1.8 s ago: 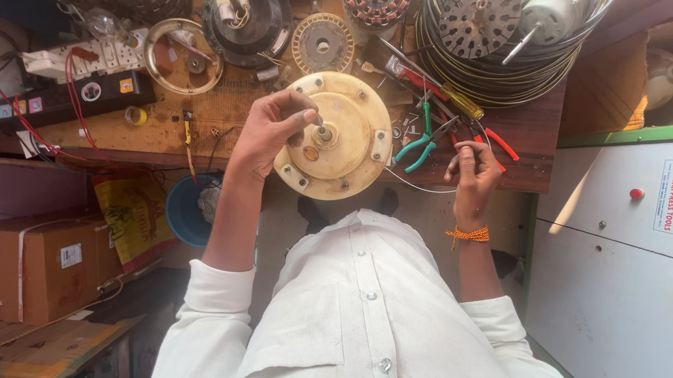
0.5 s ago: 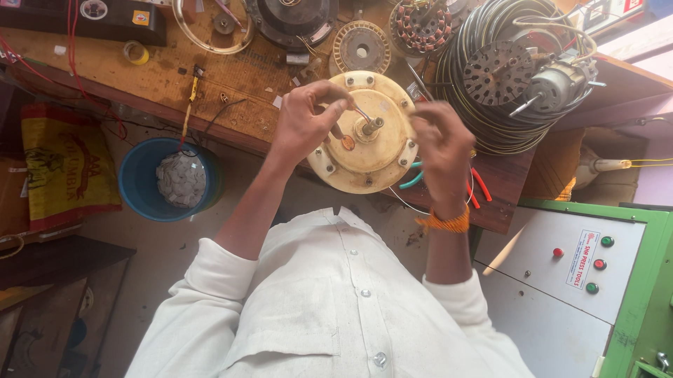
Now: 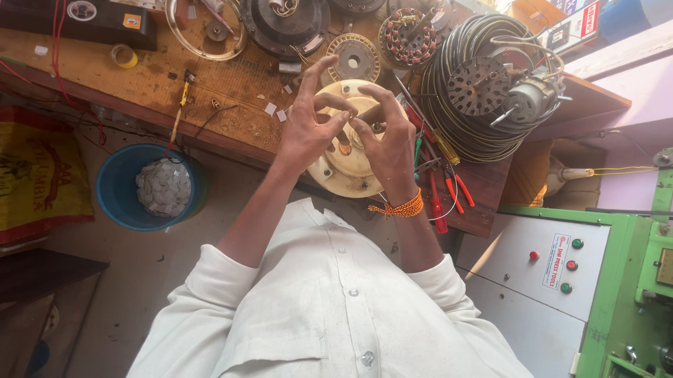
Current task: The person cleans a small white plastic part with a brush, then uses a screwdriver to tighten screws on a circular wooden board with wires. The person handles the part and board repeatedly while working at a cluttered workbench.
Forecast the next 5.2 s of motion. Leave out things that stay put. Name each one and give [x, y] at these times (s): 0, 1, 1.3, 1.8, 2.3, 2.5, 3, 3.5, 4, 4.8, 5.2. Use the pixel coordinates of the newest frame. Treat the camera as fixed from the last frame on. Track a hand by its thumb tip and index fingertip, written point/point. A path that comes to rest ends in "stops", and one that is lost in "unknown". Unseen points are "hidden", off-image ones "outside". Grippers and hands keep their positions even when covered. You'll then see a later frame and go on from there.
small white plastic ring clamp: hidden hidden hidden hidden hidden hidden hidden hidden hidden [182, 117] [145, 147]
green-handled screwdriver: [417, 145] [417, 145] [417, 145] [417, 145] [417, 145] [425, 141] [467, 142] [492, 157] [465, 223] [316, 100] [323, 90]
thin red and yellow motor lead wires: [350, 116] [360, 120] [351, 122] [322, 110] [339, 96] [360, 94] [341, 129] [353, 104] stops
left hand: [351, 114]/[329, 53] [356, 121]/[359, 115] [350, 116]/[352, 112] [280, 72]/[280, 77] [320, 107]/[315, 102] [373, 127]/[363, 100] [339, 124]/[338, 118] [183, 127]/[188, 140] [305, 80]/[291, 66] [174, 124]/[177, 117] [144, 158]/[126, 147]
right hand: [353, 121]/[363, 89] [357, 124]/[364, 121] [367, 129]/[373, 126] [480, 159]/[458, 158] [448, 177]/[444, 180] [416, 151]/[430, 141] [466, 148]/[477, 131] [509, 152]/[497, 144] [484, 223]/[472, 215] [312, 102]/[313, 97] [320, 98]/[326, 93]

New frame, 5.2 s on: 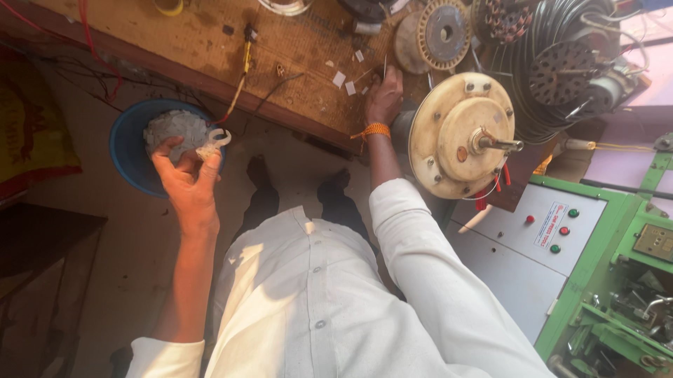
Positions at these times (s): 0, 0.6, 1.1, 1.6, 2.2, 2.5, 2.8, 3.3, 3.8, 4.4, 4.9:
small white plastic ring clamp: [213, 143] [313, 157] [367, 171] [405, 176] [404, 169] [400, 170] [411, 195] [386, 173] [354, 154] [417, 128] [433, 144]
red-handled paintbrush: [487, 103] [487, 103] [487, 103] [487, 103] [487, 103] [487, 103] [487, 103] [487, 103] [464, 141] [443, 176] [435, 205]
left hand: [215, 157]/[188, 141] [301, 151]/[306, 140] [366, 189]/[364, 161] [400, 184]/[395, 172] [393, 177]/[407, 173] [392, 182]/[411, 152] [397, 205]/[422, 185] [372, 184]/[396, 165] [338, 168]/[364, 151] [404, 132]/[424, 132] [418, 154]/[441, 150]
right hand: [377, 77]/[385, 72] [321, 154]/[324, 151] [374, 178]/[378, 173] [533, 173]/[513, 180] [469, 116]/[468, 113] [461, 97]/[466, 87] [444, 71]/[458, 39] [439, 70]/[453, 41] [498, 56]/[502, 35] [485, 186]/[505, 167] [457, 200]/[448, 175]

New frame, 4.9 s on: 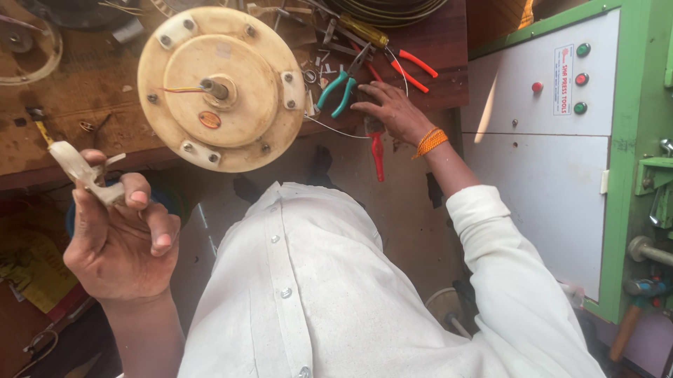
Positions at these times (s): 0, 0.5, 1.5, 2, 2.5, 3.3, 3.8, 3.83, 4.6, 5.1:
small white plastic ring clamp: [87, 172] [127, 175] [269, 165] [194, 151] [278, 116] [251, 172] [66, 364] outside outside outside
red-handled paintbrush: [375, 140] [366, 118] [346, 182] [449, 114] [421, 189] [367, 166] [206, 345] [216, 330] [364, 163] [368, 224]
left hand: [74, 196]/[102, 172] [106, 189]/[136, 146] [248, 144]/[276, 130] [186, 179]/[191, 106] [252, 137]/[267, 102] [247, 185]/[227, 178] [87, 362]/outside [99, 377]/outside outside outside
right hand: [389, 123]/[355, 105] [403, 113]/[390, 89] [301, 166]/[299, 141] [374, 87]/[406, 71] [342, 167]/[376, 143] [309, 176]/[360, 105] [211, 306]/[199, 292] [218, 293]/[211, 271] [371, 170]/[366, 168] [365, 238]/[366, 214]

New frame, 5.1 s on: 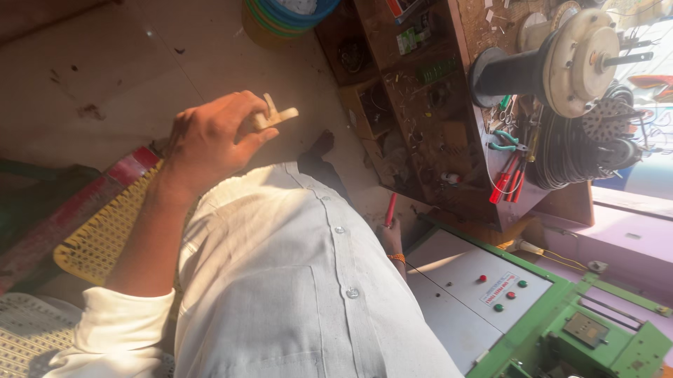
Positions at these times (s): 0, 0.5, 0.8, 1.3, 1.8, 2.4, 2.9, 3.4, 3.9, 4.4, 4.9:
small white plastic ring clamp: [272, 116] [237, 98] [337, 112] [508, 123] [545, 108] [538, 104] [550, 106] [529, 107] [540, 114] [543, 98] [550, 86]
red-handled paintbrush: [390, 213] [373, 223] [469, 179] [509, 119] stops
thin red and yellow motor lead wires: [585, 51] [585, 51] [585, 51] [585, 51] [603, 70] [639, 72] outside outside outside [672, 47] [652, 49]
left hand: [271, 134]/[256, 117] [237, 110]/[228, 91] [322, 122]/[331, 102] [493, 122]/[513, 111] [532, 106]/[553, 90] [525, 100]/[543, 92] [537, 105]/[550, 96] [533, 108]/[552, 91] [534, 115]/[544, 98] [531, 103]/[549, 86] [532, 95]/[547, 78]
right hand: [373, 218]/[383, 210] [365, 229]/[377, 216] [465, 189]/[476, 179] [561, 131]/[559, 120] [562, 95]/[579, 73] [562, 91]/[577, 77] [579, 117]/[581, 109] [519, 112]/[528, 118] [567, 114]/[568, 110] [564, 81]/[574, 72] [565, 83]/[572, 75]

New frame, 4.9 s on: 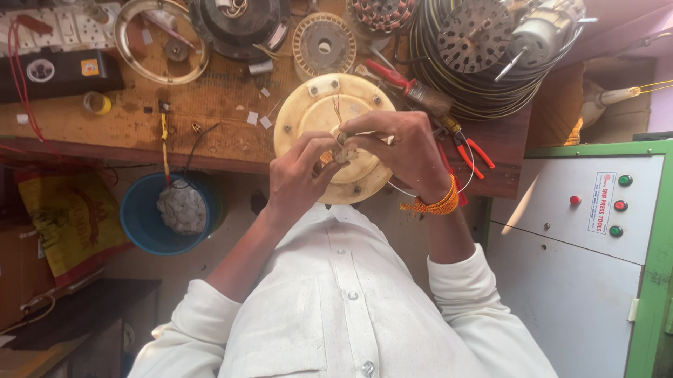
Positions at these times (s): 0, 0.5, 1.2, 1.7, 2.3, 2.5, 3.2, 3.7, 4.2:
small white plastic ring clamp: [344, 150] [345, 139] [345, 144] [346, 144] [345, 138] [340, 135] [328, 132] [329, 130] [336, 135]
green-handled screwdriver: hidden hidden hidden hidden hidden hidden hidden [413, 127] [387, 164]
thin red and yellow motor lead wires: [338, 109] [351, 117] stops
left hand: [344, 161]/[334, 145] [343, 156]/[334, 131] [343, 154]/[341, 132] [352, 157]/[344, 134] [345, 149]/[357, 124] [346, 144]/[352, 116] [340, 137]/[331, 112] [337, 139]/[331, 116] [344, 139]/[337, 115]
right hand: [349, 139]/[347, 123] [356, 159]/[363, 139] [350, 145]/[352, 134] [355, 143]/[356, 133] [466, 156]/[450, 159] [457, 154]/[442, 158] [348, 134]/[357, 110] [420, 132]/[418, 113] [382, 168]/[390, 158]

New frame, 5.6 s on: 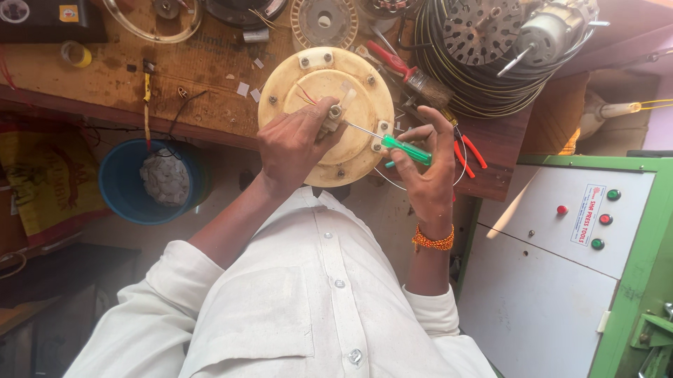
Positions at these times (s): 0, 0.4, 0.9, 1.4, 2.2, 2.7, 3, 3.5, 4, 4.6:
right hand: [392, 147]/[416, 121] [392, 149]/[432, 112] [409, 129]/[424, 115] [401, 132]/[444, 106] [397, 143]/[429, 120] [397, 133]/[414, 122] [399, 139]/[419, 118] [392, 134]/[403, 129] [388, 134]/[391, 127] [392, 147]/[410, 133]

